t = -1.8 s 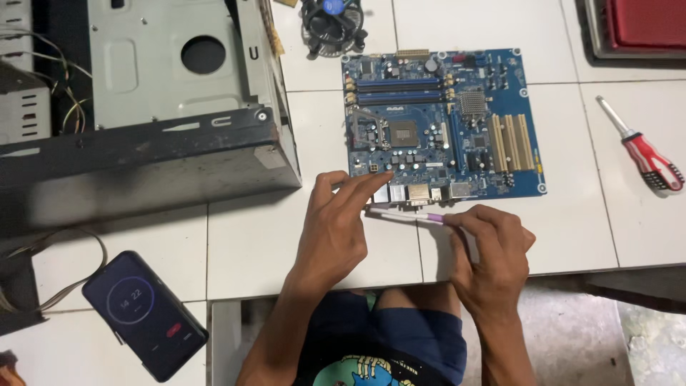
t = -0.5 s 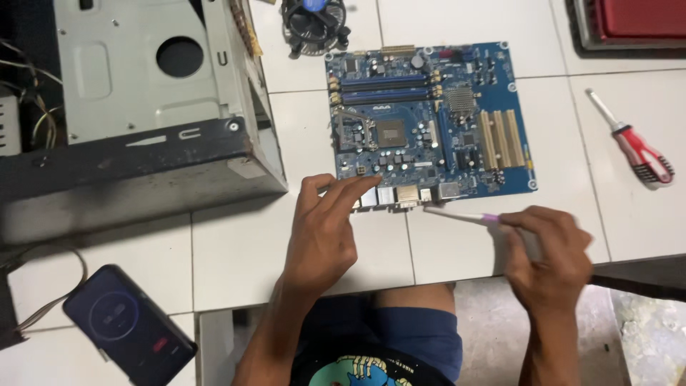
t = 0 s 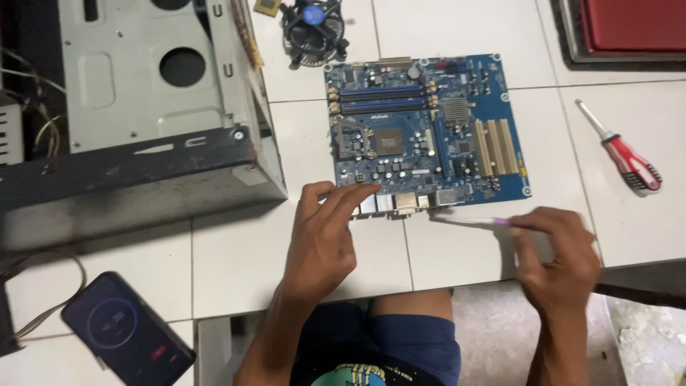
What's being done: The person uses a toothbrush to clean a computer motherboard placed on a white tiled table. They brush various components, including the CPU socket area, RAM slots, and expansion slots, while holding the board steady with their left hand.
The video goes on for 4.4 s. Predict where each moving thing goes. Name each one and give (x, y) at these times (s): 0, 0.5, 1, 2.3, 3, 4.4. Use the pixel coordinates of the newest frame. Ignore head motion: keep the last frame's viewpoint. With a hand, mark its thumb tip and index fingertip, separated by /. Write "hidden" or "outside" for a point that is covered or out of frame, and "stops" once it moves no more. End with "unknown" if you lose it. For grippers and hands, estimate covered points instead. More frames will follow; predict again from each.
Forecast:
white and purple toothbrush: (497, 221) (518, 233) (489, 241) (542, 181) (506, 321) (529, 237)
blue computer motherboard: (426, 134) (427, 133) (429, 130) (414, 120) (450, 157) (444, 157)
left hand: (329, 228)/(375, 186) (368, 219)/(376, 186) (369, 213)/(378, 185) (370, 217)/(383, 191) (375, 206)/(351, 169) (461, 263)/(470, 227)
right hand: (518, 226)/(515, 221) (535, 240)/(538, 231) (503, 266)/(498, 243) (552, 195)/(548, 177) (520, 337)/(502, 320) (556, 257)/(536, 238)

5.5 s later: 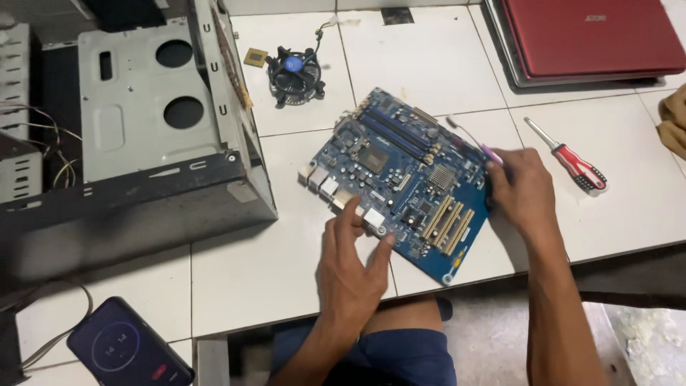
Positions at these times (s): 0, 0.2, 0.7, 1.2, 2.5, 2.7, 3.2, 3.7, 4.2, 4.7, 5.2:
white and purple toothbrush: (488, 151) (485, 192) (421, 228) (416, 240) (343, 230) (339, 226) (339, 237) (380, 222) (399, 204) (408, 201) (432, 238)
blue computer motherboard: (402, 182) (400, 186) (378, 179) (381, 173) (373, 174) (373, 175) (377, 175) (378, 177) (378, 177) (379, 177) (375, 173)
left hand: (388, 236)/(356, 199) (370, 231)/(338, 187) (324, 223)/(332, 191) (335, 222)/(331, 191) (322, 226)/(310, 187) (324, 225)/(313, 185) (325, 228)/(315, 187) (324, 230)/(314, 187) (324, 229)/(315, 187) (323, 230)/(315, 188) (317, 225)/(312, 187)
right hand: (493, 164)/(490, 146) (489, 208)/(495, 193) (449, 259)/(425, 228) (436, 271)/(419, 239) (348, 282)/(344, 231) (343, 263)/(341, 225) (351, 273)/(340, 237) (438, 259)/(380, 220) (438, 224)/(399, 202) (443, 217)/(406, 198) (465, 274)/(435, 236)

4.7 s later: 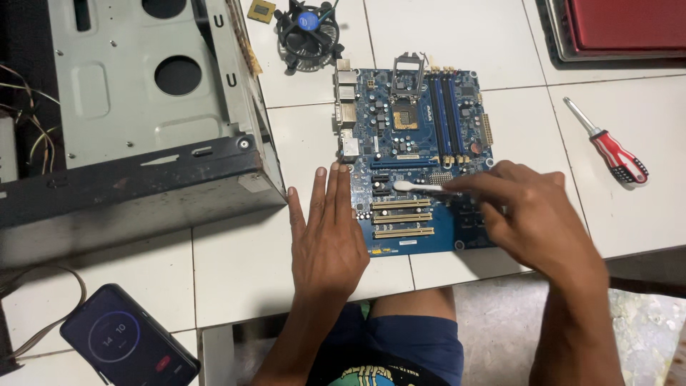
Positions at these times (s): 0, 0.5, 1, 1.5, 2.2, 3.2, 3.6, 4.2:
white and purple toothbrush: (448, 189) (471, 232) (444, 249) (461, 273) (527, 273) (538, 218) (513, 197) (524, 186)
right hand: (488, 210)/(446, 186) (508, 274)/(478, 230) (438, 296)/(446, 252) (461, 308)/(461, 271) (544, 308)/(537, 276) (571, 225)/(544, 209) (544, 207)/(520, 195) (560, 214)/(530, 183)

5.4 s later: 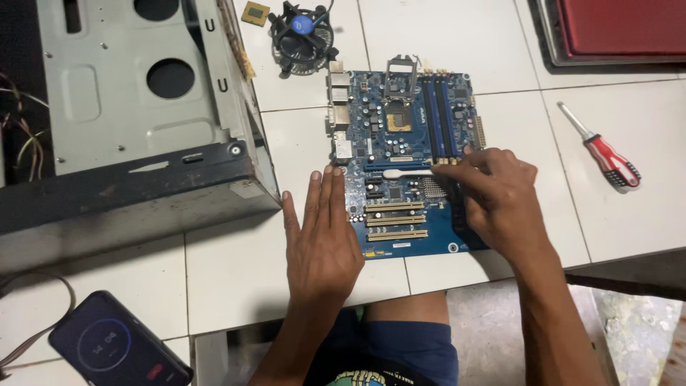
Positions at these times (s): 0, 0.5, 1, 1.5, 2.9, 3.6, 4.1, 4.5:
white and purple toothbrush: (435, 172) (434, 172) (430, 191) (367, 214) (381, 253) (390, 290) (358, 279) (386, 300)
left hand: (343, 220)/(338, 173) (346, 221)/(339, 174) (346, 222)/(337, 174) (349, 221)/(337, 176) (346, 220)/(337, 174) (336, 232)/(351, 183) (324, 231)/(346, 179) (341, 217)/(342, 175)
right hand: (472, 191)/(441, 171) (472, 193)/(438, 169) (466, 220)/(438, 191) (367, 255)/(368, 217) (398, 293)/(383, 256) (396, 319)/(385, 294) (357, 308)/(356, 280) (394, 332)/(391, 306)

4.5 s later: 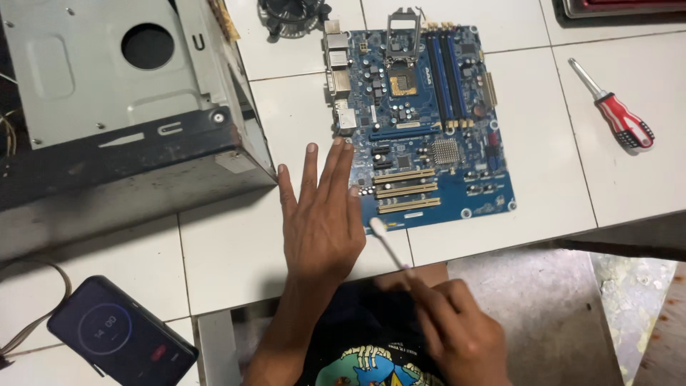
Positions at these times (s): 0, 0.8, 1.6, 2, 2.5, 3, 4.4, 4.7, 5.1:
white and purple toothbrush: (407, 269) (464, 264) (476, 237) (530, 179) (522, 161) (540, 135) (530, 115) (530, 84) (516, 57)
blue computer motherboard: (419, 125) (424, 121) (432, 117) (433, 119) stops
left hand: (353, 189)/(349, 146) (398, 229)/(398, 185) (425, 206)/(410, 166) stops
right hand: (418, 299)/(414, 275) (473, 285)/(468, 270) (487, 258)/(476, 243) (564, 200)/(547, 174) (547, 171)/(536, 154) (567, 151)/(552, 133) (546, 131)/(530, 108) (545, 97)/(531, 81) (524, 65)/(514, 48)

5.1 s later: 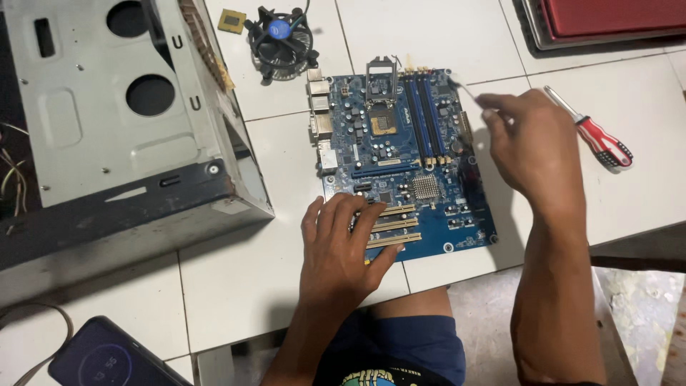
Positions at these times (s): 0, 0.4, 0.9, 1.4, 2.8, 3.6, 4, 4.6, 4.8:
white and purple toothbrush: (483, 107) (468, 104) (455, 108) (407, 151) (395, 158) (443, 177) (484, 160) (478, 137) (466, 97)
right hand: (490, 114)/(481, 99) (479, 111)/(468, 98) (462, 121)/(454, 108) (423, 166)/(412, 156) (407, 181)/(400, 172) (471, 204)/(452, 175) (509, 176)/(493, 158) (501, 144)/(489, 131) (483, 109)/(471, 92)

